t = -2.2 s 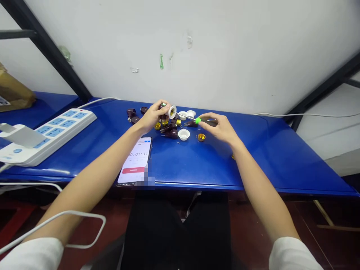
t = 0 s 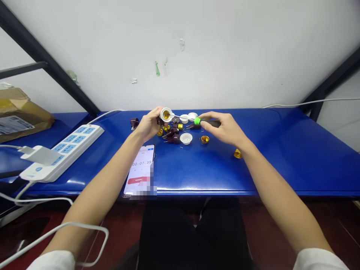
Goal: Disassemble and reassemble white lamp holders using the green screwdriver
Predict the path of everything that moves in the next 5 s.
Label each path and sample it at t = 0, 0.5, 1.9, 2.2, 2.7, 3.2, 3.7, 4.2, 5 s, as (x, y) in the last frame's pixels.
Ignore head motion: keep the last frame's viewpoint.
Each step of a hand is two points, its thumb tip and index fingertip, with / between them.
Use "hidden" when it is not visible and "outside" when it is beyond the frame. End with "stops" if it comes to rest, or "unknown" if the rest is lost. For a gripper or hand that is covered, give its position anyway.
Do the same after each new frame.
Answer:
green-handled screwdriver: (197, 121) (196, 123) (198, 127) stops
white lamp socket shell: (166, 115) (170, 117) (173, 119) stops
brown lamp holder plug base: (160, 119) (163, 121) (165, 123) stops
gold metal socket insert: (166, 115) (170, 117) (173, 120) stops
left hand: (165, 109)/(165, 114) (170, 111)/(166, 116) (176, 113)/(170, 116) stops
right hand: (201, 124)/(196, 121) (200, 125)/(195, 123) (201, 130)/(197, 130) (201, 129)/(196, 130) (199, 136)/(194, 128) (198, 134)/(193, 127) (200, 130)/(193, 126) (201, 129)/(195, 123) (200, 131)/(194, 123)

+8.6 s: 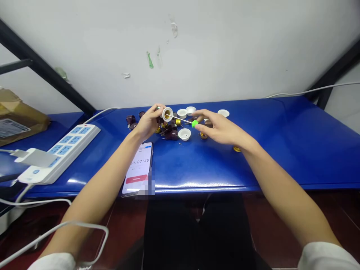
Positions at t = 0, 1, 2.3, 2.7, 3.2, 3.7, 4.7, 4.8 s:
green-handled screwdriver: (195, 124) (197, 124) (196, 126) (199, 130) (197, 132) (196, 129) stops
white lamp socket shell: (168, 114) (170, 116) (170, 115) (171, 121) (169, 122) (168, 117) stops
left hand: (168, 108)/(164, 111) (172, 111)/(167, 113) (171, 110)/(166, 112) (170, 114)/(167, 116) (169, 115)/(167, 118) (169, 112)/(166, 114) stops
right hand: (195, 126)/(189, 117) (199, 128)/(194, 124) (197, 129)/(194, 127) (195, 130)/(193, 129) (195, 132)/(193, 129) (197, 129)/(191, 126) stops

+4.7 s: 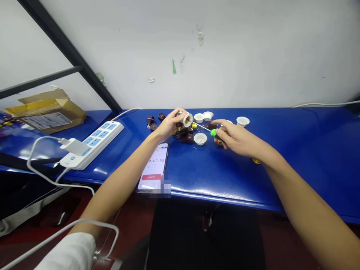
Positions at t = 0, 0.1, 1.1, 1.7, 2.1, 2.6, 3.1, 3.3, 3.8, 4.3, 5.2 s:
green-handled screwdriver: (214, 133) (214, 132) (214, 134) (227, 128) (233, 128) (229, 126) (227, 130) (235, 116) (231, 111) (231, 113) (250, 105)
white lamp socket shell: (188, 120) (188, 120) (188, 120) (187, 117) (185, 115) (186, 115) (187, 115) (188, 116) (204, 117) (215, 121) (233, 115)
brown lamp holder plug base: (180, 121) (180, 122) (180, 121) (179, 118) (178, 117) (178, 116) (179, 115) (179, 116) (196, 111) (205, 116) (201, 120)
gold metal socket insert: (188, 121) (188, 121) (189, 121) (187, 118) (186, 115) (187, 116) (188, 116) (188, 116) hidden hidden (233, 116)
left hand: (190, 114)/(186, 116) (190, 114)/(185, 116) (190, 115)/(186, 116) (188, 111)/(184, 115) (185, 108)/(182, 113) (186, 109)/(183, 113) (186, 110)/(184, 113) (187, 110)/(184, 114) (207, 114)/(204, 116) (217, 118)/(213, 121) (208, 129)/(214, 124)
right hand: (214, 130)/(208, 128) (213, 133)/(208, 127) (215, 132)/(208, 127) (226, 127)/(221, 121) (230, 127)/(229, 123) (227, 127)/(229, 123) (227, 127)/(229, 124) (231, 112)/(233, 118) (213, 121)/(218, 121) (212, 122)/(225, 122) (230, 116)/(247, 115)

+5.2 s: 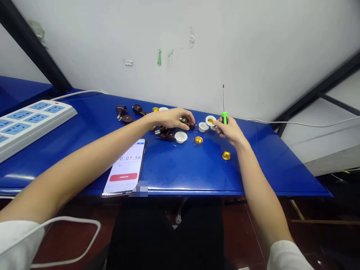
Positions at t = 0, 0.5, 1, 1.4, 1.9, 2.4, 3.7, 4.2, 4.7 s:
green-handled screwdriver: (224, 115) (222, 117) (215, 117) (210, 119) (210, 118) (220, 112) (235, 119) (236, 117) (236, 124)
white lamp socket shell: (211, 121) (208, 124) (201, 125) (197, 128) (196, 128) (202, 119) (217, 123) stops
brown lamp holder plug base: (184, 121) (184, 129) stops
gold metal socket insert: (210, 121) (208, 124) (201, 125) (197, 128) (197, 128) hidden (205, 125) stops
left hand: (190, 130)/(195, 127) (187, 120)/(189, 114) (195, 129)/(198, 123) (193, 133)/(189, 136) (193, 131)/(189, 134) (202, 118)/(199, 123) (199, 114)/(196, 116) (190, 104)/(187, 107) (118, 85)/(125, 95)
right hand: (209, 121)/(221, 122) (207, 125)/(217, 125) (202, 123)/(208, 125) (197, 126)/(204, 127) (196, 125)/(204, 127) (201, 117)/(206, 116) (219, 130)/(223, 128) (221, 122)/(231, 125) (228, 131)/(233, 129)

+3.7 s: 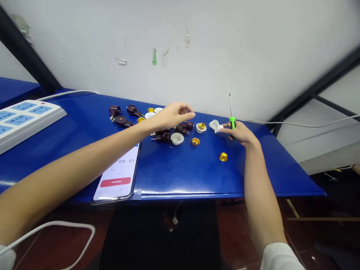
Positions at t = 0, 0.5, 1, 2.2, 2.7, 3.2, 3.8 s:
green-handled screwdriver: (232, 120) (233, 118) (233, 125) (213, 120) (219, 117) (243, 120) (241, 121)
gold metal socket insert: (201, 127) (201, 127) (201, 127) (202, 130) (207, 126) (230, 126) (231, 132)
left hand: (196, 115)/(193, 118) (186, 106)/(184, 109) (111, 85)/(119, 96) (104, 93)/(111, 100) (109, 96)/(115, 104) stops
right hand: (217, 131)/(220, 129) (218, 123)/(228, 126) (225, 132)/(230, 130) (204, 128)/(206, 127) (210, 125)/(212, 124) (232, 128)/(236, 127) (231, 128)/(234, 129)

